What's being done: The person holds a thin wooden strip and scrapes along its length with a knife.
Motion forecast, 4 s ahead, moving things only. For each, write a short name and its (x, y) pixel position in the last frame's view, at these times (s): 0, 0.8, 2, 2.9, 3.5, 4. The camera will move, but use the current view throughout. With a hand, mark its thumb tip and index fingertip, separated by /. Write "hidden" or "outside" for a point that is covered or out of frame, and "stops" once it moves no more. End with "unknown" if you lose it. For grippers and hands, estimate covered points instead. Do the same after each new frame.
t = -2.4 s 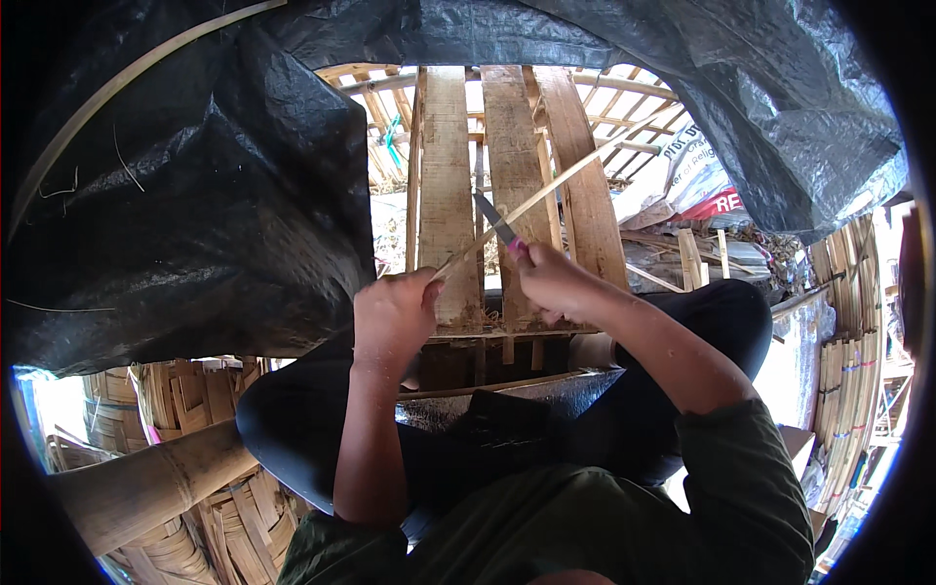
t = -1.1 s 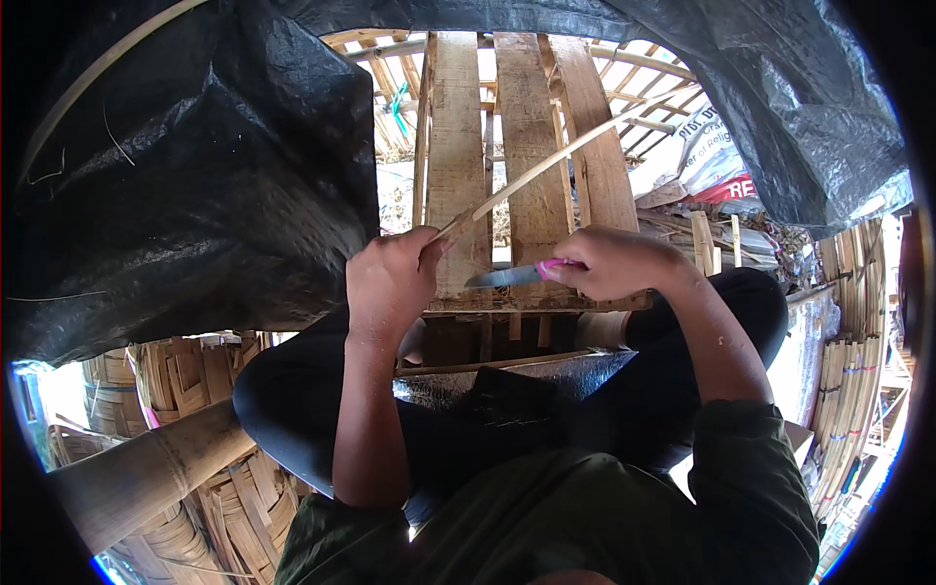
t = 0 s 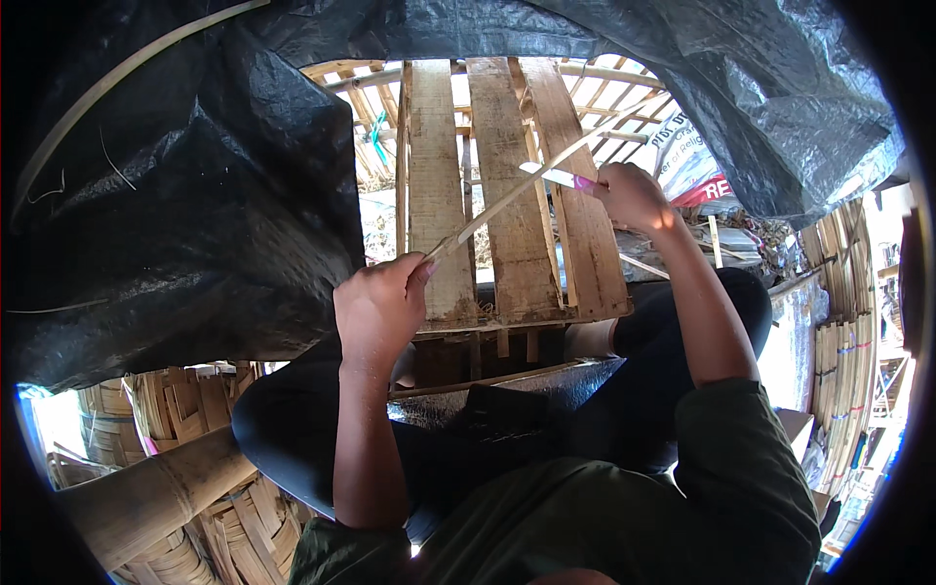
thin wooden strip: (524, 187) (549, 191) (522, 201) (509, 216) (511, 212) (520, 220)
knife with pink handle: (575, 181) (588, 161) (562, 171) (545, 187) (562, 174) (520, 224)
left hand: (428, 262)/(418, 268) (446, 267)/(434, 279) (422, 271)/(412, 281) (413, 283)/(402, 296) (420, 276)/(408, 288) (426, 285)/(417, 295)
right hand: (581, 191)/(600, 201) (595, 162)/(607, 188) (547, 179)/(559, 210) (533, 202)/(543, 234) (547, 203)/(547, 226) (534, 226)/(534, 247)

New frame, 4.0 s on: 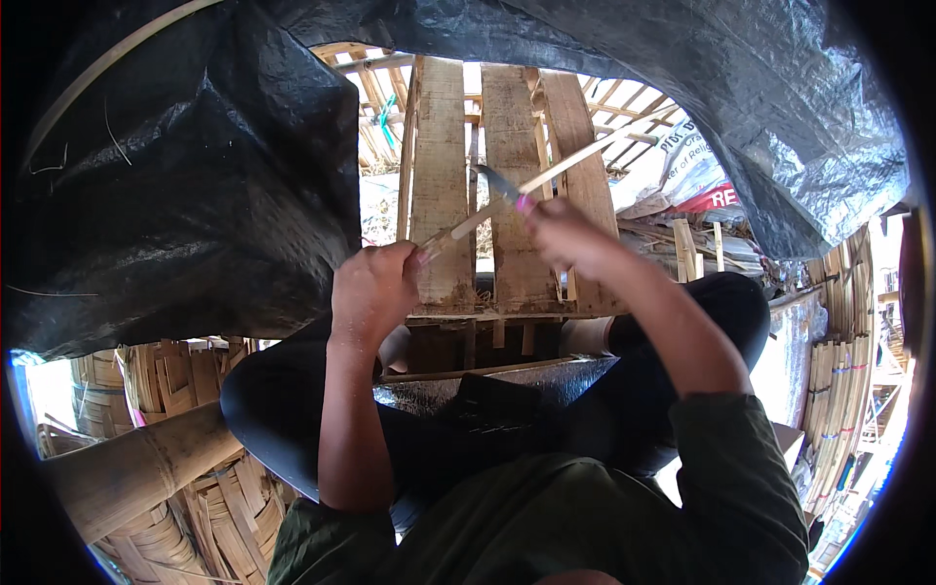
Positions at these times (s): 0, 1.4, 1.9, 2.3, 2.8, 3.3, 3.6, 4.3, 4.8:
thin wooden strip: (518, 193) (514, 187) (518, 205) (514, 194) (515, 203) (527, 199) (516, 196) (553, 198) (601, 222)
knife with pink handle: (519, 200) (517, 197) (503, 225) (539, 179) (485, 226) (480, 235) (527, 238) (593, 211) (679, 208)
left hand: (418, 255)/(408, 266) (415, 255)/(404, 267) (426, 263)/(413, 276) (416, 257)/(404, 269) (424, 260)/(413, 272) (439, 256)/(426, 265) (415, 259)/(411, 259) (436, 263)/(436, 263) (449, 324)/(433, 315)
right hand: (533, 203)/(533, 225) (523, 208)/(521, 230) (513, 218)/(518, 242) (519, 204)/(523, 230) (497, 225)/(504, 253) (494, 231)/(506, 255) (537, 226)/(553, 254) (604, 223)/(615, 228) (688, 212)/(694, 225)

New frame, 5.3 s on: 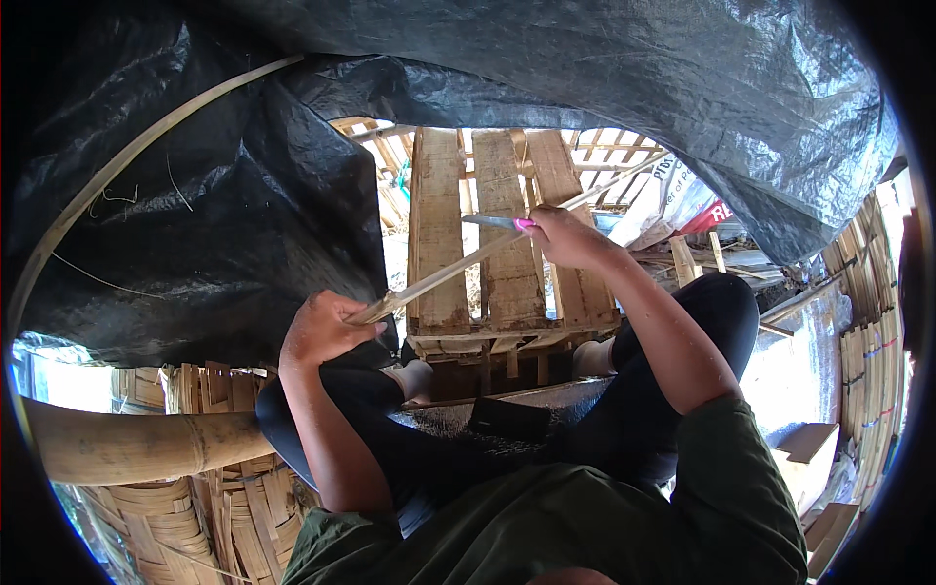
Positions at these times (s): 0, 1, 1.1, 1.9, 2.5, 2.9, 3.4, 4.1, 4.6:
thin wooden strip: (497, 246) (395, 299) (394, 300) (429, 268) (564, 202) (605, 202) (481, 225) (466, 189) (493, 157)
knife with pink handle: (516, 224) (435, 255) (434, 255) (474, 241) (571, 179) (595, 173) (516, 178) (559, 161) (590, 139)
left hand: (381, 329)/(365, 324) (316, 362)/(317, 338) (313, 363)/(314, 339) (321, 333)/(324, 326) (424, 267)/(446, 240) (496, 281)/(494, 251) (366, 284)/(355, 294) (388, 233)/(377, 240) (411, 193)/(405, 199)
right hand: (529, 228)/(535, 226) (439, 262)/(458, 262) (439, 262)/(457, 262) (482, 249)/(493, 247) (575, 184)/(579, 188) (603, 185)/(605, 188) (531, 181)/(536, 192) (562, 157)/(570, 172) (590, 137)/(593, 149)

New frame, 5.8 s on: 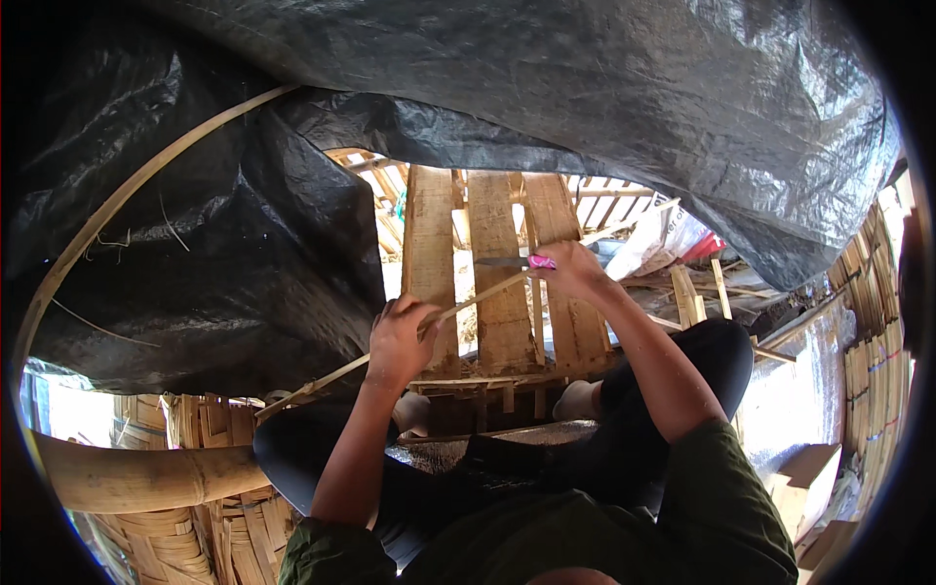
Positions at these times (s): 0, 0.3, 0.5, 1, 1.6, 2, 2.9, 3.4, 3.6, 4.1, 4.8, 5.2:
thin wooden strip: (483, 295) (511, 275) (515, 257) (501, 253) (499, 271) (523, 268) (577, 285) (551, 281) (518, 272) (515, 238) (529, 275) (519, 305)
knife with pink handle: (529, 262) (577, 223) (587, 228) (567, 236) (546, 265) (549, 253) (624, 235) (582, 247) (577, 220) (589, 218) (593, 251) (583, 272)
left hand: (437, 326)/(436, 312) (473, 300)/(470, 294) (482, 279)/(479, 271) (473, 273)/(469, 265) (471, 291)/(467, 285) (485, 292)/(484, 285) (476, 345)/(462, 355) (458, 337)/(446, 343) (427, 320)/(416, 325) (441, 276)/(425, 285) (451, 316)/(436, 322) (445, 347)/(427, 354)
right hand: (532, 275)/(539, 264) (577, 229)/(582, 237) (594, 231)/(603, 242) (572, 233)/(582, 247) (558, 259)/(572, 273) (558, 260)/(559, 256) (628, 249)/(628, 241) (587, 260)/(591, 251) (579, 233)/(581, 229) (588, 224)/(599, 231) (595, 248)/(600, 267) (582, 277)/(590, 297)

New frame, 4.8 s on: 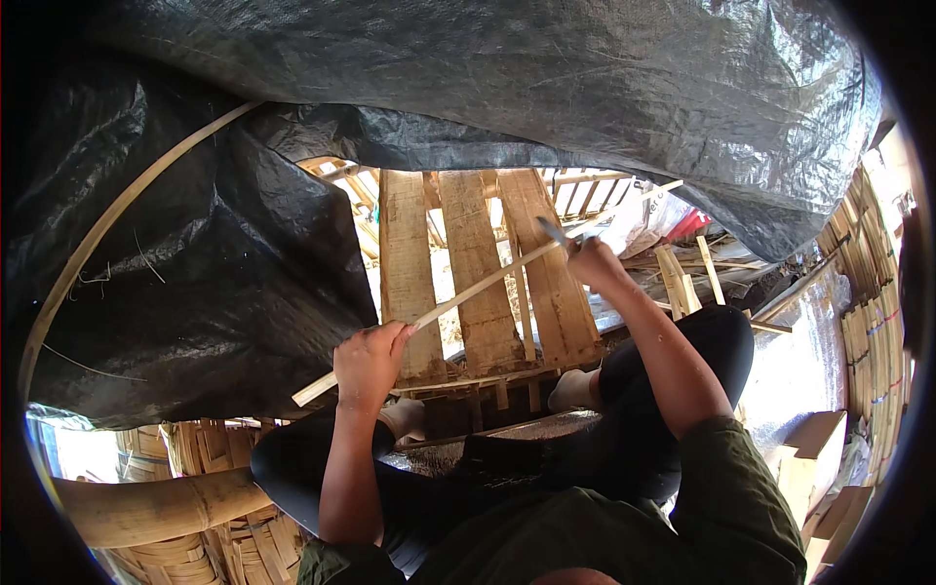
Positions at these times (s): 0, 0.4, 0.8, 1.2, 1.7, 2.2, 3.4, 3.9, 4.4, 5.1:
thin wooden strip: (493, 278) (481, 314) (476, 318) (459, 315) (446, 315) (450, 314) (440, 328) (435, 325) (429, 326) (452, 311)
knife with pink handle: (566, 243) (555, 267) (570, 265) (513, 291) (543, 260) (544, 260) (526, 278) (541, 262) (533, 272) (551, 259)
left hand: (412, 329)/(398, 337) (407, 363)/(391, 372) (408, 360)/(393, 369) (402, 351)/(390, 360) (388, 353)/(378, 361) (390, 351)/(382, 358) (381, 365)/(373, 372) (377, 361)/(363, 373) (376, 360)/(363, 370) (365, 368)/(357, 367)
right hand: (568, 240)/(576, 259) (555, 273)/(566, 293) (557, 276)/(570, 286) (522, 293)/(534, 306) (545, 260)/(553, 276) (540, 256)/(552, 270) (525, 277)/(540, 298) (552, 266)/(556, 280) (537, 272)/(548, 291) (556, 259)/(567, 276)

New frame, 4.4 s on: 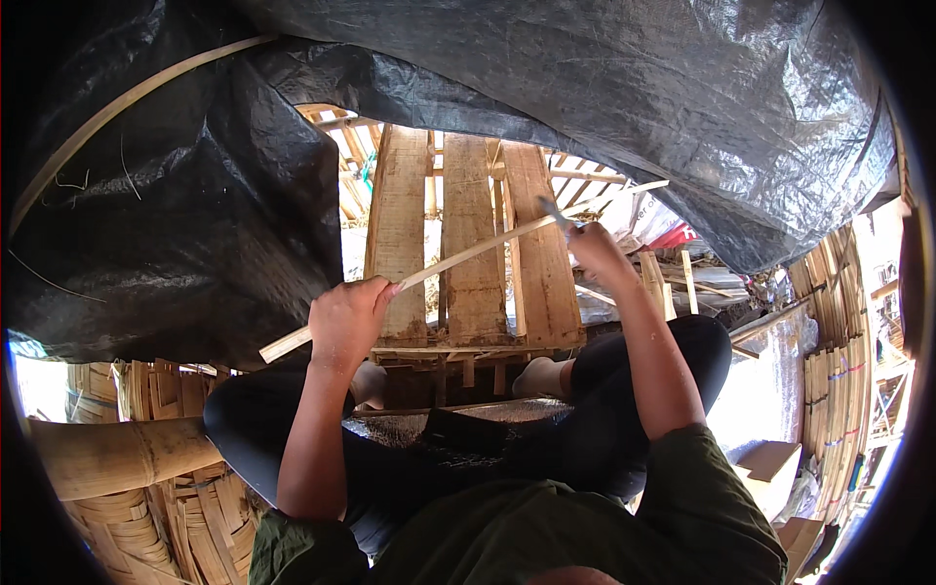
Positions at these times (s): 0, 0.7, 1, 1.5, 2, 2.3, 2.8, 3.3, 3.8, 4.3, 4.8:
thin wooden strip: (468, 254) (498, 241) (505, 241) (499, 243) (503, 238) (502, 239) (512, 245) (504, 239) (502, 216) (513, 210) (490, 250)
knife with pink handle: (567, 227) (583, 220) (562, 229) (587, 221) (574, 222) (570, 221) (581, 228) (574, 224) (569, 206) (563, 201) (549, 231)
left hand: (398, 286)/(377, 298) (387, 292)/(375, 291) (396, 287)/(387, 287) (394, 291)/(384, 293) (396, 287)/(386, 289) (400, 287)/(384, 295) (411, 287)/(386, 304) (414, 278)/(387, 293) (414, 253)/(392, 265) (426, 250)/(405, 262) (387, 296)/(366, 301)
right hand: (574, 226)/(578, 250) (590, 220)/(594, 241) (575, 226)/(583, 237) (582, 223)/(587, 239) (577, 218)/(581, 237) (575, 220)/(578, 242) (586, 226)/(589, 240) (575, 223)/(580, 244) (565, 205)/(576, 222) (553, 213)/(567, 222) (553, 229)/(561, 250)

